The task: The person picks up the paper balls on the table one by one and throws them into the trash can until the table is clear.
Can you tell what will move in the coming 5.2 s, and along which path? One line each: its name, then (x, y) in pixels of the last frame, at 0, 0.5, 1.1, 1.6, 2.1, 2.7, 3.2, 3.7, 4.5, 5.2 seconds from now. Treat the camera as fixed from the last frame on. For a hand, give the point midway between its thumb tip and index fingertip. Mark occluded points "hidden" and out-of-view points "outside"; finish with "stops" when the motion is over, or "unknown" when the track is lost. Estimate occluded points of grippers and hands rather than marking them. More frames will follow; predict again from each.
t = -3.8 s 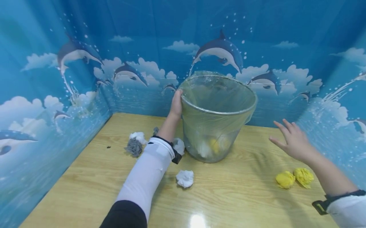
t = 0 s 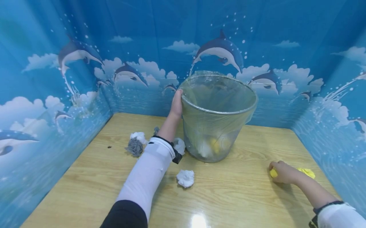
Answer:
yellow crumpled paper ball: (274, 173) (274, 170) (275, 157) (277, 142) (278, 124) (281, 103) (283, 86) (270, 78) (241, 79) (230, 84)
right hand: (271, 175) (271, 172) (272, 159) (271, 144) (272, 125) (274, 102) (276, 84) (263, 75) (232, 78) (223, 80)

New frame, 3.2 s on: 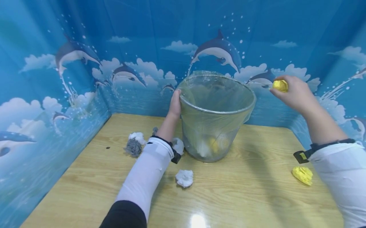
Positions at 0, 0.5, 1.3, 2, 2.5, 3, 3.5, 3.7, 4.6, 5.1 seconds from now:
yellow crumpled paper ball: (280, 85) (268, 78) (239, 79) (228, 84) (197, 141) stops
right hand: (273, 83) (261, 75) (230, 78) (221, 79) (227, 80) (238, 80) (260, 85) (271, 92) (287, 123) (289, 143)

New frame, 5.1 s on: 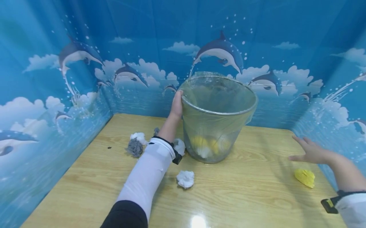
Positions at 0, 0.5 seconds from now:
right hand: (291, 145) (294, 159)

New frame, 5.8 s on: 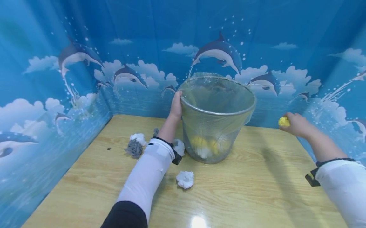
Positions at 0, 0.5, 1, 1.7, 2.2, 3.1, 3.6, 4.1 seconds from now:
yellow crumpled paper ball: (284, 122) (276, 99) (270, 79) (242, 83) (232, 89) (215, 149) stops
right hand: (283, 123) (272, 98) (265, 76) (235, 81) (225, 87) (231, 83) (250, 79) (258, 87)

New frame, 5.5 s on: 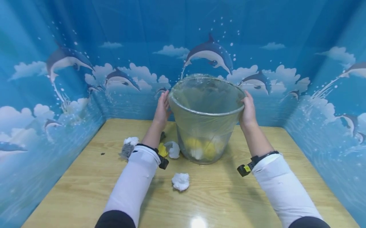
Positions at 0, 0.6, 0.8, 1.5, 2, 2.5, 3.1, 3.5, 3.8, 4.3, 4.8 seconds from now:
white crumpled paper ball: (181, 182) (181, 182) (181, 182) (181, 182) (181, 182) (183, 182) (185, 182) (187, 182) (189, 176) (196, 163) (203, 152)
left hand: (164, 92) (159, 104) (162, 111) (178, 148) (185, 176) (186, 185) (187, 186) (189, 185) (192, 179) (200, 166) (207, 155)

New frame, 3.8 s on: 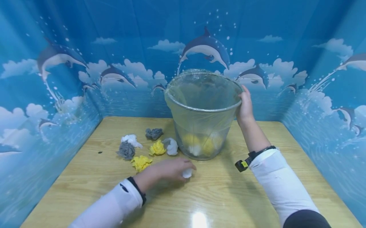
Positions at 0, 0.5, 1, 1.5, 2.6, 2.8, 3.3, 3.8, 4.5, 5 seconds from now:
white crumpled paper ball: (187, 173) (194, 160) (200, 149) (208, 125) (200, 87) (200, 87) (198, 142) stops
left hand: (190, 175) (197, 163) (205, 152) (215, 127) (207, 85) (206, 85) (203, 83) (196, 86) (170, 90) (143, 91)

